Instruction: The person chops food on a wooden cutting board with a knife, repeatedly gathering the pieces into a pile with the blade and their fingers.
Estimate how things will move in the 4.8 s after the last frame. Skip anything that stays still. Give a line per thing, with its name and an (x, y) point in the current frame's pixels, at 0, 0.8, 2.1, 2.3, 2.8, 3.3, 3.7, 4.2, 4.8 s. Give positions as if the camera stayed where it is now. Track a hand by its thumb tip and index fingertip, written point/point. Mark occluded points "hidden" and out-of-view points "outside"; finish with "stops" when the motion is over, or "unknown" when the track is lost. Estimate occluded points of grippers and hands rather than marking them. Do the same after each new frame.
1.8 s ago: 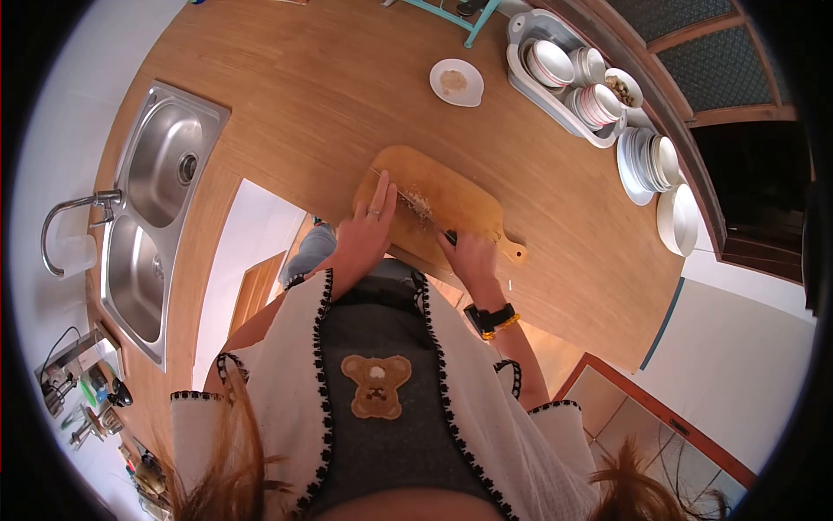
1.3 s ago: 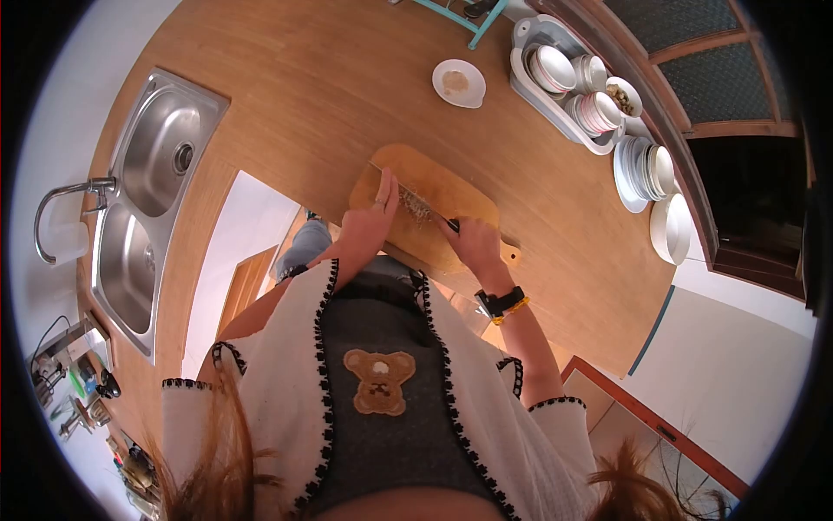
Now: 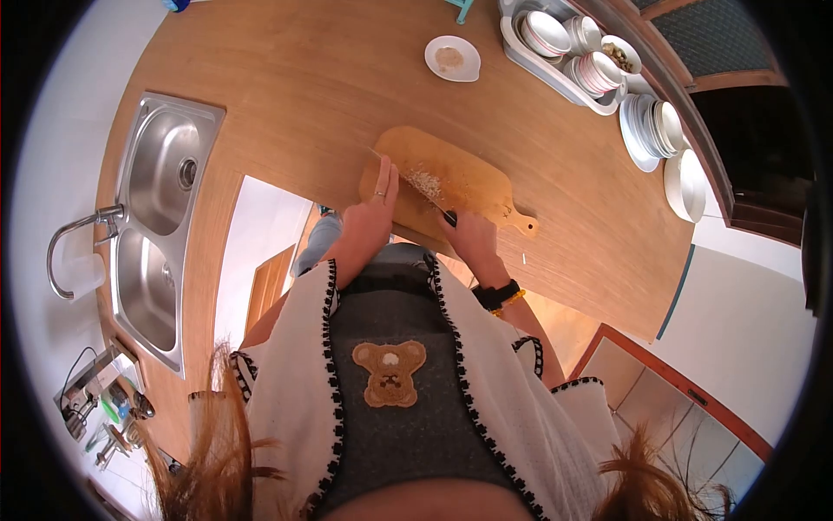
kitchen knife with black handle: (415, 188) (419, 179) (466, 193) (486, 205) (428, 189) (428, 207) (416, 191) (421, 190) (419, 180)
left hand: (380, 217)/(383, 166) (378, 212)/(382, 164) (417, 229)/(410, 219) (422, 241)/(403, 240) (408, 243)/(381, 251) (399, 226)/(387, 230) (384, 217)/(407, 175) (392, 223)/(419, 174) (391, 220)/(412, 167)
right hand: (437, 216)/(457, 224) (446, 197)/(468, 203) (462, 231)/(466, 248) (472, 241)/(468, 258) (426, 229)/(437, 238) (443, 236)/(455, 246) (430, 230)/(445, 240) (438, 223)/(454, 231) (435, 216)/(455, 225)

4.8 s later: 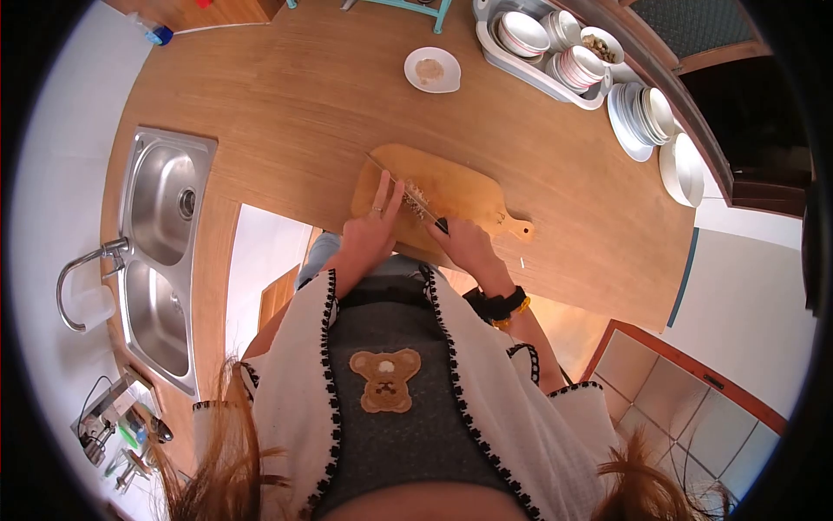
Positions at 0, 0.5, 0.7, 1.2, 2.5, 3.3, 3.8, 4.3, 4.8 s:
left hand: (385, 237)/(400, 184) (386, 234)/(399, 178) (387, 231)/(399, 174) (385, 223)/(400, 168) (383, 223)/(397, 169) (378, 226)/(389, 174) (385, 234)/(394, 183) (382, 253)/(396, 202) (388, 257)/(410, 216)
right hand: (428, 229)/(449, 236) (427, 219)/(448, 228) (431, 214)/(452, 228) (429, 211)/(451, 224) (434, 204)/(455, 213) (411, 220)/(431, 235) (417, 228)/(431, 240) (414, 237)/(425, 249) (437, 229)/(443, 246)

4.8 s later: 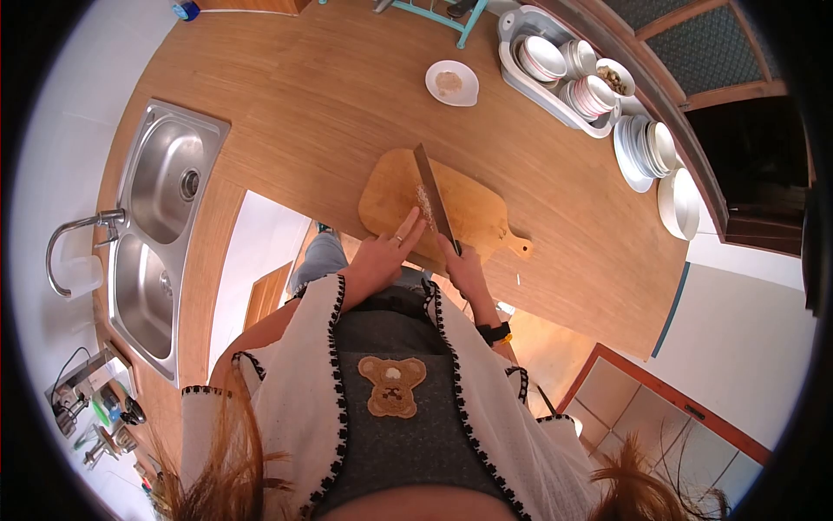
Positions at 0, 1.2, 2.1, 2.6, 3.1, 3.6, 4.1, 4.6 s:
kitchen knife with black handle: (433, 199) (419, 210) (420, 195) (418, 192) (422, 199) stops
left hand: (391, 260)/(418, 222) (399, 270)/(443, 233) (411, 257)/(446, 216) (409, 253)/(444, 217) (409, 261)/(445, 222) (407, 261)/(440, 229) (407, 261)/(442, 221) (413, 263)/(447, 227)
right hand: (442, 237)/(445, 256) (431, 247)/(442, 253) (439, 228)/(456, 238) (439, 226)/(454, 234) (439, 237)/(449, 244) (436, 240)/(445, 243) (435, 234)/(448, 239) (438, 242)/(446, 247)

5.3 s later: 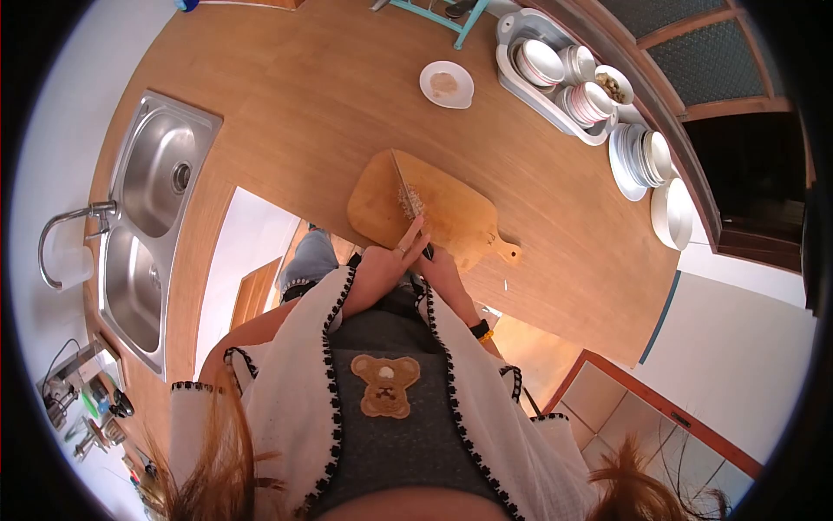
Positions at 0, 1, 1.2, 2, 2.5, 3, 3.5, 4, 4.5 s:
kitchen knife with black handle: (411, 206) (421, 206) (418, 208) (421, 208) (421, 207) (424, 205) (432, 211) (423, 213) (422, 218)
left hand: (396, 257)/(424, 234) (395, 264)/(423, 237) (397, 263)/(428, 239) (403, 261)/(430, 238) (405, 260)/(433, 235) (409, 266)/(440, 235) (413, 263)/(444, 245) (408, 266)/(436, 247) (406, 272)/(433, 245)
right hand: (416, 248)/(419, 251) (418, 251)/(424, 257) (418, 254)/(422, 256) (424, 254)/(428, 257) (425, 248)/(434, 255) (431, 247)/(436, 253) (434, 255)/(439, 259) stops

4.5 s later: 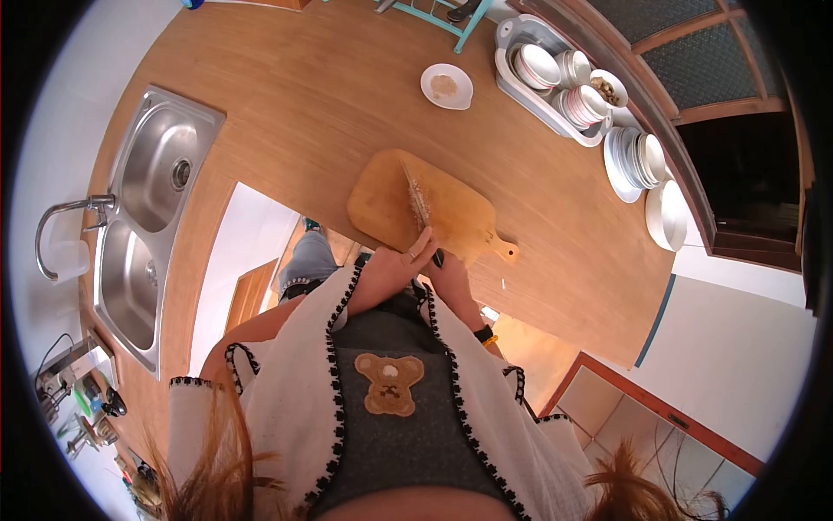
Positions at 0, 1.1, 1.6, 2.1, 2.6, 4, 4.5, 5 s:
kitchen knife with black handle: (422, 215) (426, 211) (424, 213) (422, 215) (420, 215) (426, 218) (434, 222) (446, 227)
left hand: (405, 267)/(432, 240) (413, 260)/(440, 242) (412, 264)/(436, 246) (410, 266)/(435, 247) (410, 265)/(433, 246) (409, 264)/(436, 245) (414, 267)/(441, 251) (422, 285)/(431, 280)

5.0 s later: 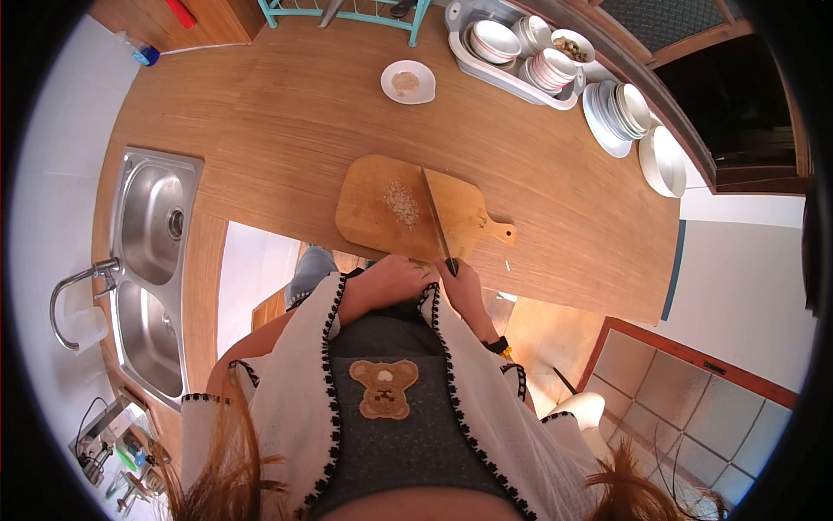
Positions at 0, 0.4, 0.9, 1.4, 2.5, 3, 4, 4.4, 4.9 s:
kitchen knife with black handle: (436, 221) (442, 216) (417, 216) (441, 212) (420, 217) (452, 232) (478, 253) (439, 217) (421, 208)
left hand: (421, 285)/(428, 279) (415, 286)/(414, 281) (415, 286)/(412, 283) (410, 290)/(410, 282) (356, 287)/(355, 281) (337, 298)/(335, 287) (325, 295)/(324, 284) stops
right hand: (436, 261)/(445, 273) (437, 257)/(446, 272) (419, 257)/(431, 266) (435, 251)/(438, 266) (406, 254)/(410, 269) (423, 261)/(424, 280) (459, 260)/(447, 283) (413, 240)/(418, 260) (406, 236)/(405, 258)

